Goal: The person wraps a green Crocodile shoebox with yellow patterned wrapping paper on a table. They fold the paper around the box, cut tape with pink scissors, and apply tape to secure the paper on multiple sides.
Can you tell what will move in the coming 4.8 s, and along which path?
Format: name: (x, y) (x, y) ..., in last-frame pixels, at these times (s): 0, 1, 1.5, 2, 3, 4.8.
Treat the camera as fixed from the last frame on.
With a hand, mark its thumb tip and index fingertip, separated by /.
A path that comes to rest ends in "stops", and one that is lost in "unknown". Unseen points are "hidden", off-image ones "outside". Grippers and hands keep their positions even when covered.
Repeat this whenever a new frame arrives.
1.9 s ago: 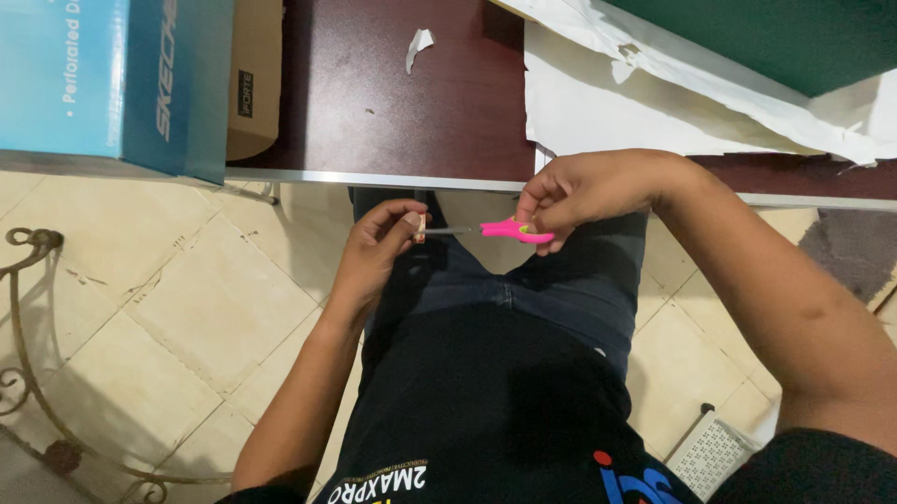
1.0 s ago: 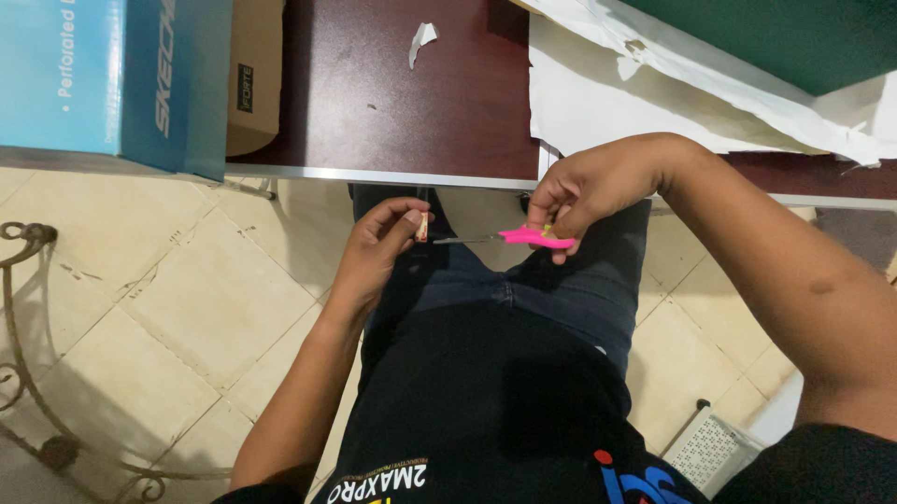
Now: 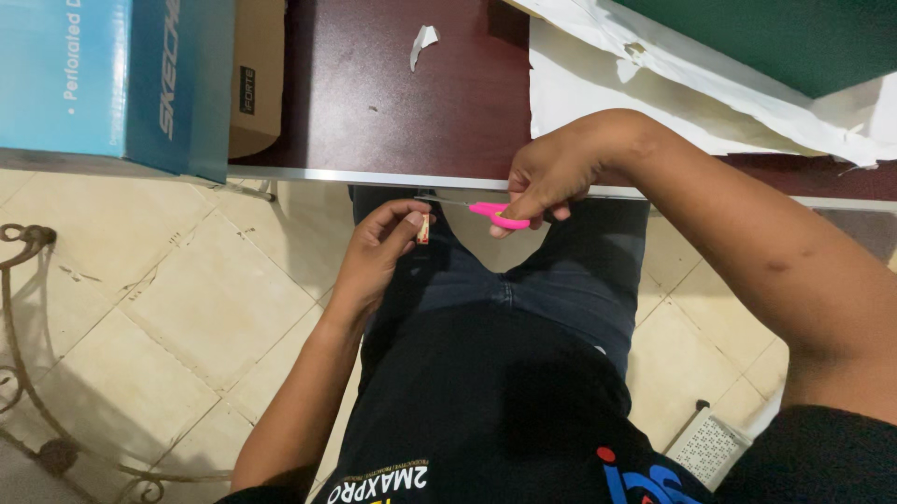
pink scissors: (479, 209) (466, 115) (451, 112) (490, 76) stops
small tape roll: (423, 228) (402, 209) (394, 206) (392, 206) (405, 200) (464, 149)
left hand: (419, 215)/(428, 208) (398, 193)/(407, 189) (390, 187)/(401, 187) (387, 189)/(398, 189) (386, 193)/(397, 192) (631, 101)/(643, 84)
right hand: (494, 238)/(541, 226) (489, 162)/(519, 127) (485, 147)/(490, 116) (388, 177)/(420, 132) (394, 174)/(410, 132) (776, 9)/outside

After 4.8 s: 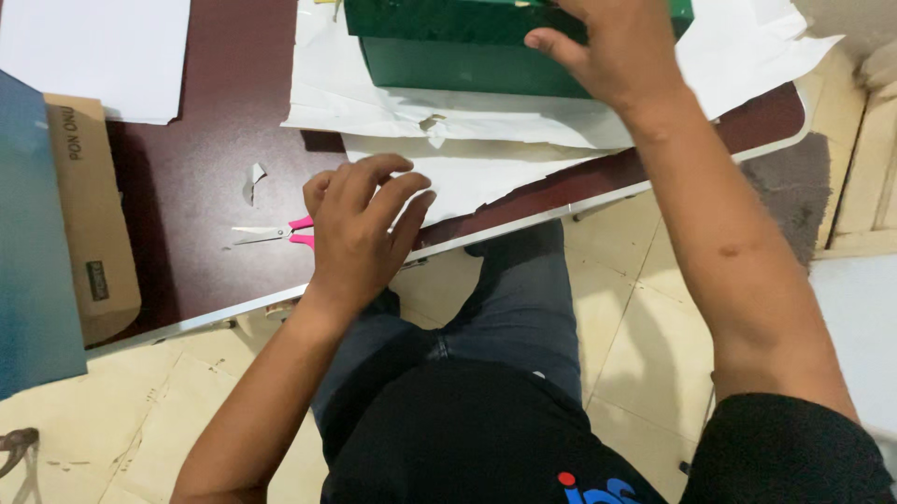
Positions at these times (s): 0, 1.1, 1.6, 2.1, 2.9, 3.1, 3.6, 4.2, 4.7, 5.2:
yellow patterned wrapping paper: (498, 137) (497, 123) (528, 120) (526, 115) (531, 112) (533, 113) (530, 113) (527, 113) stops
left hand: (426, 195)/(421, 184) (506, 199)/(503, 156) (508, 160)/(514, 94) (510, 153)/(516, 87) (509, 58)/(512, 63) (516, 54)/(520, 58) (511, 55)/(517, 55) (514, 50)/(520, 46) (503, 56)/(517, 46) (500, 58)/(515, 53)
right hand: (541, 53)/(549, 5) (546, 60)/(550, 23) (541, 86)/(552, 20) (537, 75)/(557, 22) (544, 59)/(562, 14) (545, 59)/(561, 14) (547, 58)/(560, 13) (549, 58)/(563, 15) (547, 57)/(563, 18) (546, 59)/(565, 23)

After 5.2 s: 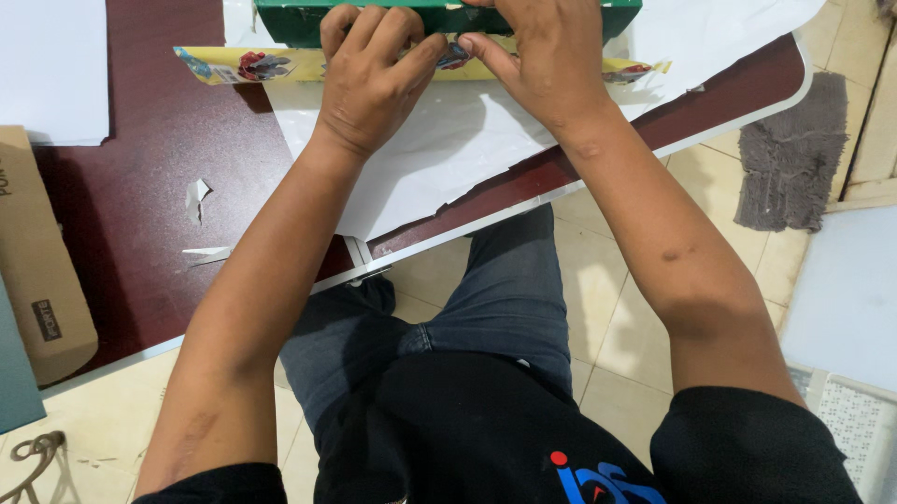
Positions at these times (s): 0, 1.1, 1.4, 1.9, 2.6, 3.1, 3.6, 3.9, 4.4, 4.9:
yellow patterned wrapping paper: (462, 109) (443, 111) (438, 114) (446, 115) (453, 103) (455, 104) (460, 104) (466, 101) stops
left hand: (424, 55)/(436, 49) (324, 88)/(310, 72) (318, 154)/(306, 138) (392, 94)/(373, 59) (418, 65)/(410, 54) (421, 60)/(419, 59) (418, 65)/(414, 71) (423, 67)/(419, 74) (432, 51)/(420, 52) (438, 47)/outside
right hand: (473, 49)/(483, 9) (473, 64)/(479, 8) (447, 54)/outside (475, 72)/outside (485, 78)/(493, 49) (492, 68)/(504, 43) (497, 68)/(509, 60) (497, 66)/(510, 60) (502, 51)/(525, 50) (497, 47)/(528, 47)

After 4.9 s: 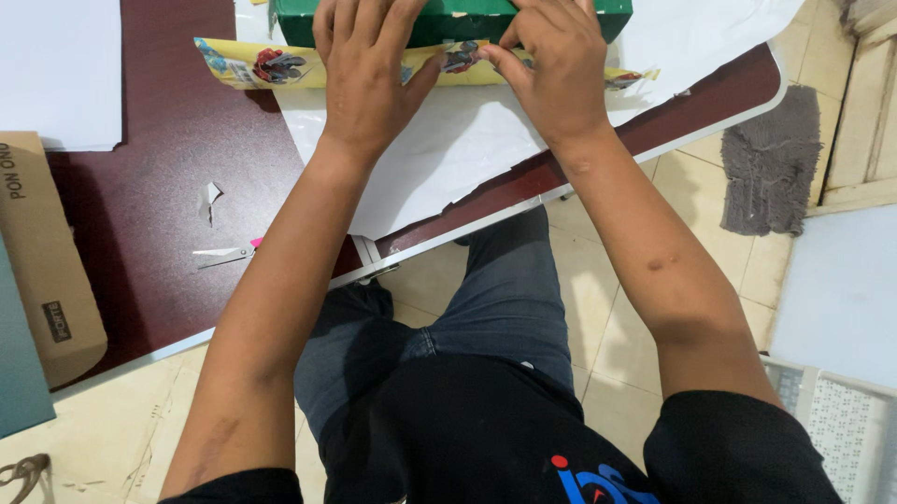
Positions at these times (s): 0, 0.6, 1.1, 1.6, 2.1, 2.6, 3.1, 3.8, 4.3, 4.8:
pink scissors: (245, 251) (245, 251) (245, 251) (245, 251) (245, 251) (245, 251) (245, 251) (245, 251) (270, 283) (270, 303)
small tape roll: hidden hidden hidden hidden (258, 349) (258, 349) (258, 349) (258, 349) (266, 359) (268, 371)
yellow patterned wrapping paper: (465, 109) (464, 109) (457, 113) (442, 117) (427, 120) (427, 139) stops
left hand: (430, 55)/(420, 4) (439, 40)/(427, 9) (434, 34)/(424, 4) outside (229, 187)/(228, 167) (190, 262)/(187, 243) (203, 333)/(188, 322) (289, 365)/(273, 360) (286, 359)/(274, 343) (285, 361)/(278, 338)
right hand: (488, 56)/(518, 56) (486, 54)/(512, 42) (453, 49)/outside (450, 44)/outside (458, 47)/outside (511, 16)/outside (343, 288)/(331, 275) (290, 287)/(282, 265) (305, 286)/(296, 252) (312, 305)/(323, 282)

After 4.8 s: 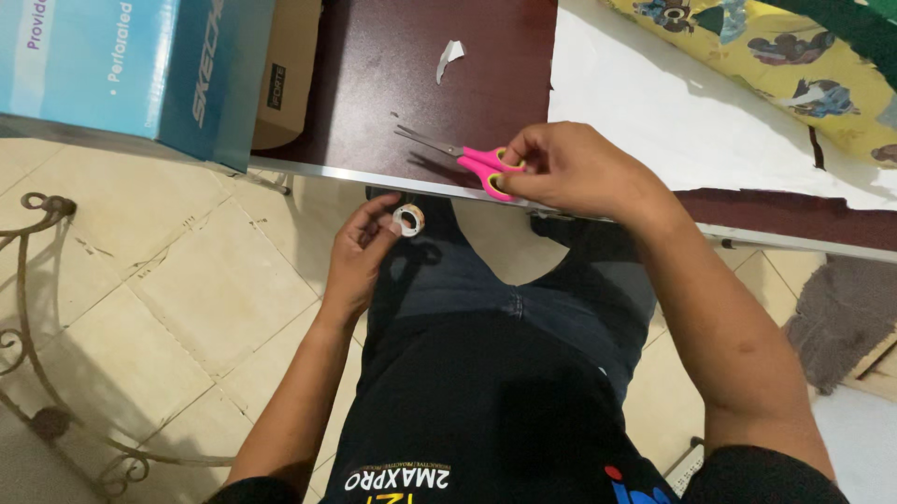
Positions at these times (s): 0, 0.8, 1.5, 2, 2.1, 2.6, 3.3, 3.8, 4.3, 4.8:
pink scissors: (468, 157) (483, 250) (466, 225) (471, 216) (469, 191) (470, 121) (454, 115) stops
small tape roll: (408, 220) (407, 225) (412, 229) (413, 245) (407, 235) (391, 217) (395, 218) (443, 222) (461, 212) (464, 212)
left hand: (400, 224)/(400, 200) (404, 219)/(411, 215) (410, 222)/(416, 219) (410, 240)/(419, 233) (403, 231)/(413, 223) (388, 211)/(396, 205) (392, 209)/(401, 204) (438, 222)/(446, 222) (453, 210)/(460, 216) (445, 221)/(450, 209)
right hand: (505, 183)/(511, 170) (504, 277)/(516, 284) (477, 259)/(527, 248) (499, 244)/(524, 246) (493, 219)/(514, 225) (503, 146)/(524, 121) (401, 198)/(402, 189) (447, 188)/(459, 182) (473, 181)/(480, 172) (469, 179)/(480, 155)

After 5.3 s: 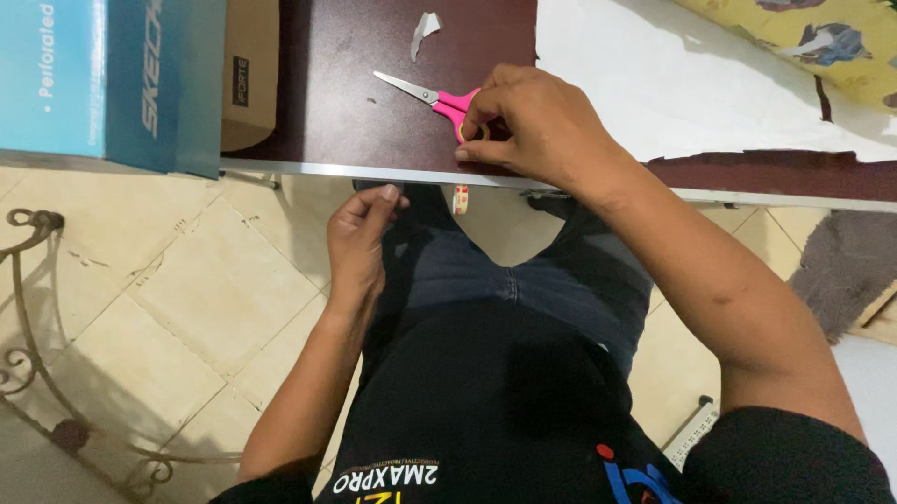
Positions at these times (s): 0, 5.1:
left hand: (390, 194)/(397, 193) (500, 113)/(487, 75)
right hand: (460, 156)/(477, 138) (871, 22)/outside

